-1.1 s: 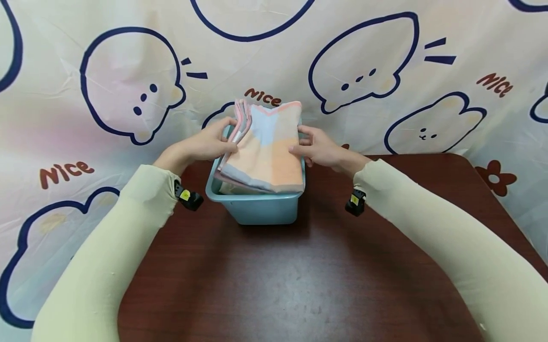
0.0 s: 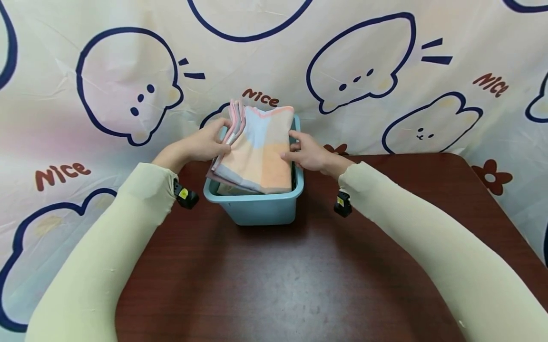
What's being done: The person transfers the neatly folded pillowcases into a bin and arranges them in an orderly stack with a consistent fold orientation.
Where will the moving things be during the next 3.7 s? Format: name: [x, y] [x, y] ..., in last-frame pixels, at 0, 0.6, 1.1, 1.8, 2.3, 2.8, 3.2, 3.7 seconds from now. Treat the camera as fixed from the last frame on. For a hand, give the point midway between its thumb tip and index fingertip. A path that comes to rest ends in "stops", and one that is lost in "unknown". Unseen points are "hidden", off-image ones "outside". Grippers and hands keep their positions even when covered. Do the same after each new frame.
folded pastel patchwork pillowcases: [256, 150] [257, 153] [259, 157] [259, 160] [259, 162] [258, 164] [258, 165] hidden
left hand: [227, 139] [228, 146] [231, 151] [231, 155] [231, 157] stops
right hand: [277, 141] [276, 144] [280, 146] [280, 148] [279, 150] [280, 156] [281, 160] unknown

